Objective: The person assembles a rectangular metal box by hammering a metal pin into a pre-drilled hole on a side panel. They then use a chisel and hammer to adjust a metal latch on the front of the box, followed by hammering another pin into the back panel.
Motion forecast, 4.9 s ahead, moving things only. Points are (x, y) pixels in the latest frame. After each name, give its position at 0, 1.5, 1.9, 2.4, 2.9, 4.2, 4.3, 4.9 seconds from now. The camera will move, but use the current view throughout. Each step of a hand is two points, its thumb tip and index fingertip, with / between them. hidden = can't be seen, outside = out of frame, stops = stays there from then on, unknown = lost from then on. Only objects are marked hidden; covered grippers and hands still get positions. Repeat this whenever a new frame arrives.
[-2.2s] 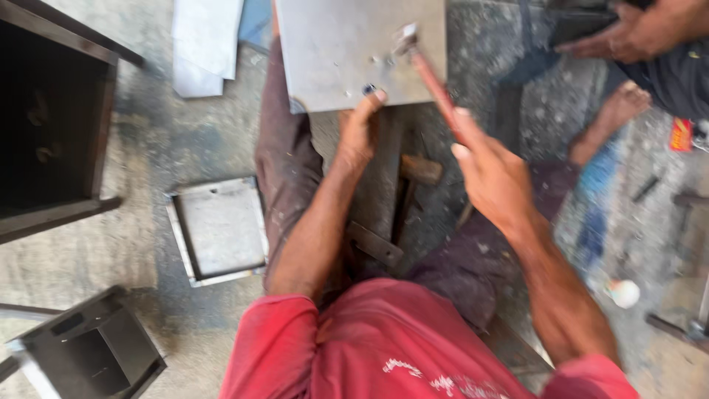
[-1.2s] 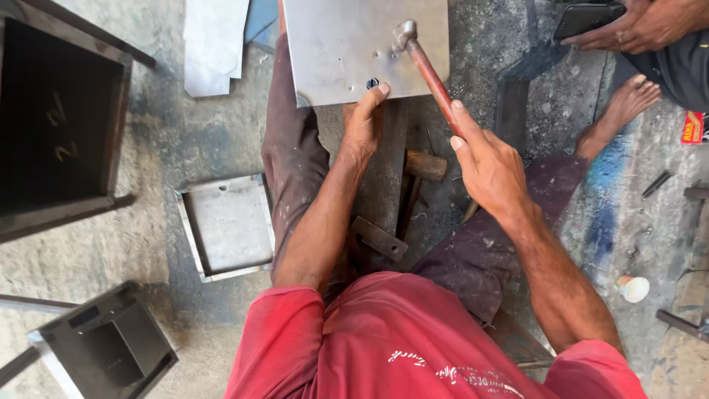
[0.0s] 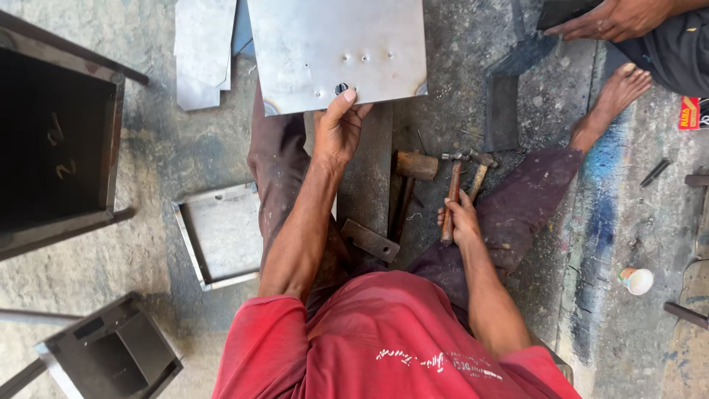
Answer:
square sheet-metal box panel: (338, 40) (253, 206) (227, 189) (240, 197) (266, 175) (264, 193) stops
ball-peen hammer with reddish handle: (453, 194) (438, 196) stops
left hand: (349, 93)/(349, 77) (208, 299)/(233, 260) (192, 284)/(212, 280) (200, 266)/(211, 249) (221, 234)/(237, 212) (209, 241)/(238, 209) stops
right hand: (443, 195)/(455, 181) (334, 268)/(323, 231) (413, 231)/(410, 229) (425, 146)/(430, 144) (427, 115)/(434, 111) (326, 268)/(315, 262) (327, 265)/(317, 258) (331, 259)/(321, 254)

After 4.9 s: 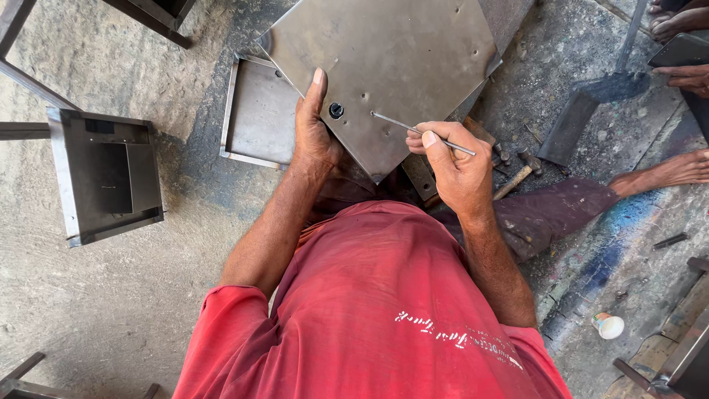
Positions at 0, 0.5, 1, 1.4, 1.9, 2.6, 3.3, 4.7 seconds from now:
square sheet-metal box panel: (379, 62) (379, 62) (380, 71) (380, 71) (378, 74) (384, 67) (387, 63) (391, 49)
long thin metal rod: (424, 133) (403, 124) (377, 128) (376, 140) (382, 131) (430, 123) (387, 122) (416, 101)
left hand: (316, 73)/(337, 65) (325, 77)/(341, 69) (313, 87)/(338, 75) (308, 87)/(343, 78) (309, 87)/(339, 76) (325, 83)/(344, 72) (315, 77)/(350, 68) (318, 50)/(357, 43)
right hand: (431, 133)/(420, 128) (401, 130)/(405, 127) (390, 135)/(388, 132) (386, 149)/(385, 141) (391, 144)/(388, 135) (428, 127)/(416, 123) (401, 127)/(397, 124) (430, 102)/(424, 101)

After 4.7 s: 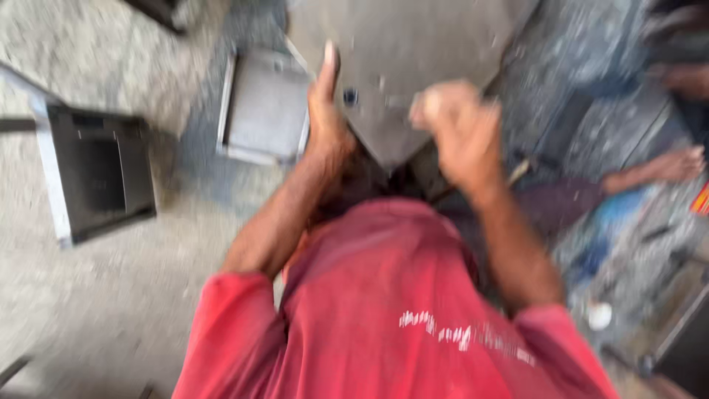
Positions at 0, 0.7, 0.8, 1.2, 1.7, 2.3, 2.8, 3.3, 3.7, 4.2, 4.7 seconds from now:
square sheet-metal box panel: (401, 49) (403, 54) (396, 60) (398, 54) (394, 58) (400, 64) (394, 68) (350, 68) (340, 37) (287, 42) (294, 49)
long thin metal rod: (427, 103) (448, 74) (449, 83) (409, 109) (409, 103) (418, 92) (473, 140) (507, 175) (473, 169) (401, 119) (390, 85)
left hand: (327, 47)/(365, 41) (334, 49)/(365, 48) (327, 49)/(360, 46) (324, 47)/(360, 46) (319, 52)/(359, 53) (332, 51)/(367, 53) (317, 59)/(351, 51) (281, 77)/(303, 63) (257, 76)/(274, 48) (219, 89)/(235, 63) (218, 90)/(235, 69)
right hand: (441, 104)/(434, 103) (443, 70)/(436, 79) (435, 88)/(429, 92) (425, 112)/(416, 109) (422, 104)/(420, 102) (426, 74)/(419, 82) (466, 122)/(457, 118) (502, 176)/(501, 168) (441, 188)/(463, 176) (405, 144)/(397, 130) (416, 143)/(416, 130)

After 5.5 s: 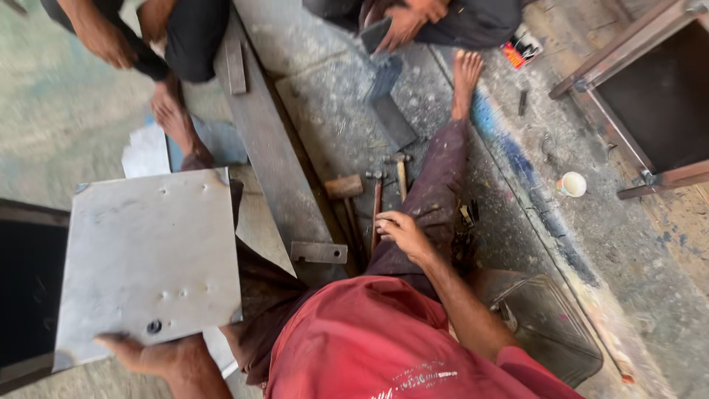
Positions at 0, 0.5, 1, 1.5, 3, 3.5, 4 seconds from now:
square sheet-metal box panel: (150, 264) (201, 255) (281, 159) (285, 146) (231, 209) (298, 192) (294, 188)
left hand: (96, 342)/(104, 293) (177, 276)/(170, 251) (295, 146)/(294, 156) (310, 141)/(286, 133) (235, 209)/(220, 202) unknown
right hand: (383, 222)/(378, 217) (348, 254)/(331, 225) (341, 216)/(338, 186) (337, 199)/(333, 164) (281, 277)/(276, 223) (310, 223)/(314, 215) (306, 221)/(319, 221)

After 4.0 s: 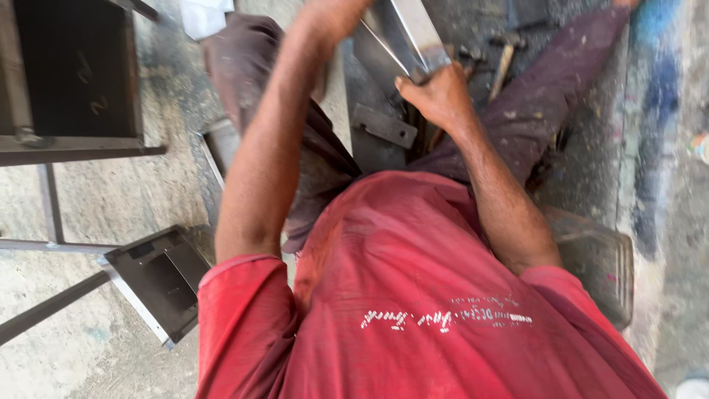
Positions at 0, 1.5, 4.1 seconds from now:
square sheet-metal box panel: (401, 31) (316, 18) (319, 29)
right hand: (401, 81)/(414, 86) (554, 185)/(562, 179) unknown

